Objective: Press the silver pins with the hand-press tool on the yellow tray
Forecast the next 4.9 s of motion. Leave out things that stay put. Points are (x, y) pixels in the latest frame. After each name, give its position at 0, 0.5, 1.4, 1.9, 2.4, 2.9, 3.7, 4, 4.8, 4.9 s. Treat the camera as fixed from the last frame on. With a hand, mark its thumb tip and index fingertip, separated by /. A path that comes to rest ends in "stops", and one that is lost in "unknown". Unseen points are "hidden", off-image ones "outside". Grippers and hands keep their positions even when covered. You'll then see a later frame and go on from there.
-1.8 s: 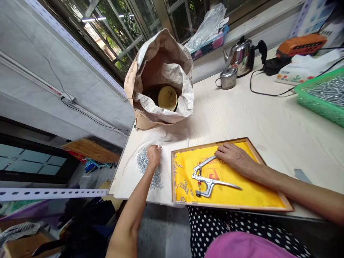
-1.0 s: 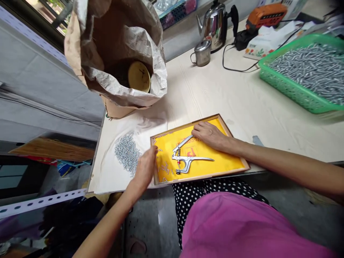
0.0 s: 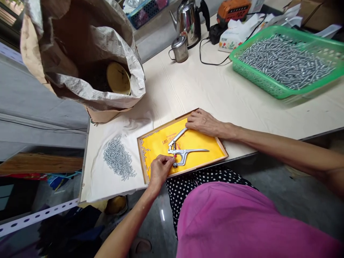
silver hand-press pliers: (182, 150) (182, 152) (182, 154) (179, 150) (180, 148) (173, 151) (175, 149) (173, 146) (180, 152) (180, 151)
left hand: (174, 159)/(174, 161) (180, 160)/(174, 167) (177, 161)/(173, 166) (182, 151)/(179, 137) (183, 150)/(182, 148) (163, 155)/(164, 155) (164, 170)/(164, 171) (167, 164)/(166, 163) (125, 137)/(125, 138) (124, 138)/(125, 138)
right hand: (188, 127)/(190, 129) (188, 129)/(189, 130) (196, 153)/(194, 142) (186, 150)/(180, 140) (183, 145)/(183, 144) (182, 145)/(183, 147) (182, 144)/(184, 146) (184, 142)/(185, 144) (188, 147)/(190, 151) (187, 147)/(189, 150)

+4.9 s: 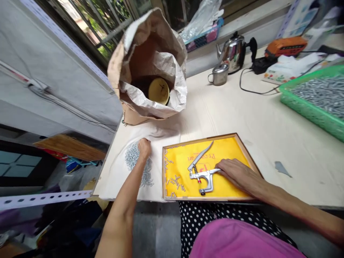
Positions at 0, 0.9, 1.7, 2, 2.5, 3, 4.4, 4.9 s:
silver hand-press pliers: (206, 172) (205, 172) (206, 173) (206, 173) (206, 175) (208, 175) (214, 172) (211, 169)
left hand: (149, 142)/(149, 143) (208, 182)/(201, 186) (206, 184)/(199, 190) (202, 183)/(197, 192) (201, 186)/(198, 192) (203, 187)/(198, 195) (219, 176)/(220, 161) (214, 173)/(212, 159)
right hand: (217, 170)/(218, 174) (216, 171)/(219, 171) (219, 171)/(220, 173) (220, 171)/(220, 174) (219, 174)/(220, 176) (218, 179)/(208, 152) (222, 177)/(216, 157) (219, 170)/(216, 158)

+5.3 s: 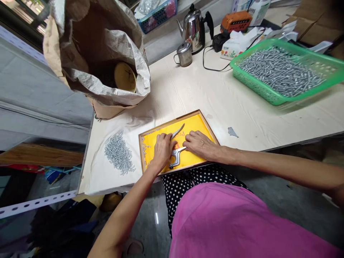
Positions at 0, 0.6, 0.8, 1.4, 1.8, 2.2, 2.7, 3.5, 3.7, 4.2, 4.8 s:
silver hand-press pliers: (175, 148) (174, 146) (171, 145) (164, 142) (178, 148) stops
small silver pin: hidden hidden hidden hidden hidden hidden hidden hidden (152, 151) (172, 161) (206, 194)
left hand: (174, 141)/(174, 136) (146, 149)/(148, 147) (147, 151)/(148, 149) (127, 154)/(130, 153) (130, 154)/(133, 155) (129, 155)/(131, 158) (128, 156)/(130, 158) (130, 149)/(132, 151) (150, 152)/(151, 153) (172, 160)/(172, 162) (209, 195)/(211, 195)
right hand: (185, 148)/(187, 147) (187, 147)/(190, 150) (182, 144)/(184, 147) (177, 143)/(180, 145) (191, 150)/(192, 151) (192, 148)/(194, 150) (191, 148)/(194, 150) (191, 148)/(194, 149) (188, 149)/(191, 149) (182, 151)/(186, 146) (183, 148)/(188, 146)

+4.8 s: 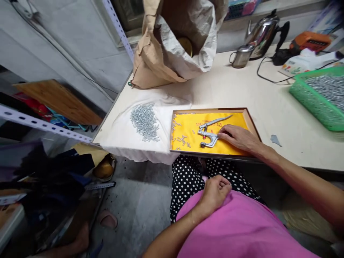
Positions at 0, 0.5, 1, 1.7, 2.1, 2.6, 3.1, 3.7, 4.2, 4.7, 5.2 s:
small silver pin: (226, 185) (227, 192) (204, 188) hidden hidden (200, 135) (202, 138) (202, 140) (202, 141) hidden hidden
left hand: (228, 187)/(231, 187) (226, 197)/(231, 195) (208, 190)/(206, 192) unknown

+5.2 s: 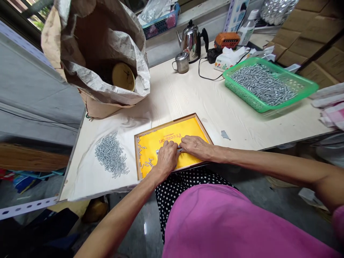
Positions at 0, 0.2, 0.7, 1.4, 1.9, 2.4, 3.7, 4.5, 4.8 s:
silver hand-press pliers: (179, 149) (176, 149) (171, 151) stops
small silver pin: hidden hidden hidden hidden hidden (123, 152) (167, 162) stops
left hand: (179, 152)/(178, 151) (174, 147)/(169, 137) (167, 162)/(164, 167) (119, 151)/(122, 152) (119, 153)/(121, 156) (124, 147)/(124, 151) (170, 160)/(164, 169) stops
right hand: (182, 149)/(183, 150) (181, 150)/(176, 138) (181, 149)/(182, 150) (180, 149)/(181, 149) (179, 149)/(181, 148) (179, 148)/(181, 147) (181, 147)/(180, 149) (181, 149)/(181, 151) (174, 136)/(171, 136)

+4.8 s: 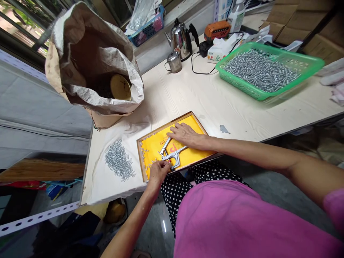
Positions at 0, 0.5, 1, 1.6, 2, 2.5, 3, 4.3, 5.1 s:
silver hand-press pliers: (174, 152) (175, 153) (174, 153) (175, 152) (179, 153) (184, 153) (180, 153) (182, 152) (177, 149)
left hand: (172, 163)/(169, 171) (171, 163)/(171, 170) (172, 163)/(171, 170) (174, 162)/(172, 169) (175, 162)/(174, 167) (176, 162)/(177, 164) (176, 162)/(175, 169) (172, 154)/(168, 157) (176, 151)/(175, 150)
right hand: (174, 136)/(171, 137) (173, 132)/(174, 134) (169, 131)/(170, 133) (170, 131)/(172, 132) (174, 128)/(176, 130) (191, 129)/(192, 133) (178, 125)/(179, 129) (190, 150)/(181, 139) (181, 144)/(181, 146)

